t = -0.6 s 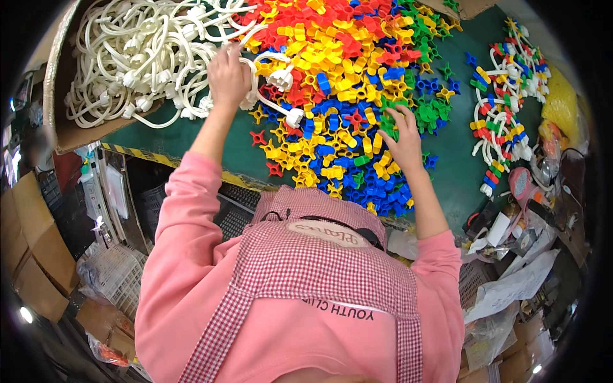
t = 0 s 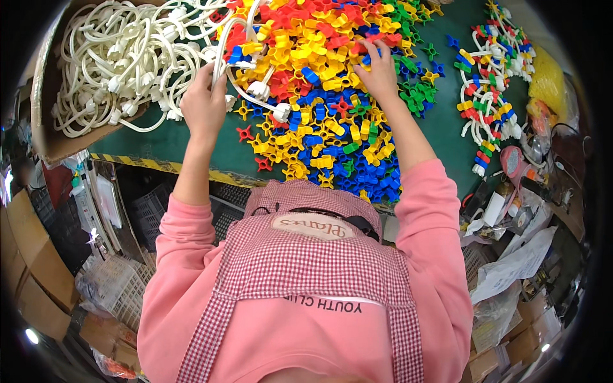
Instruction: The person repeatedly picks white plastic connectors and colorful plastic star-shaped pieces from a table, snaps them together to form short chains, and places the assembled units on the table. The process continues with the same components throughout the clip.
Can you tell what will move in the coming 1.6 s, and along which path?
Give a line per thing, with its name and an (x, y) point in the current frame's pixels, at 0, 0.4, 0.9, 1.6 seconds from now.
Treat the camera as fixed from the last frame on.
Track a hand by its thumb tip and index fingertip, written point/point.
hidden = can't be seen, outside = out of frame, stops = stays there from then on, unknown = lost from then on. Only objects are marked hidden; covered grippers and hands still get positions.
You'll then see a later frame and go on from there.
white plastic connector cord: (228, 31) (306, 95) (289, 121) (270, 122)
white plastic connector cord: (252, 17) (287, 79) (298, 107) (305, 126)
left hand: (224, 75)/(216, 66) (251, 123)/(259, 117) (264, 112)/(257, 109) (263, 133)/(260, 123)
right hand: (357, 63)/(362, 42) (361, 119)/(362, 106) (364, 109)/(367, 96) (368, 118)/(370, 106)

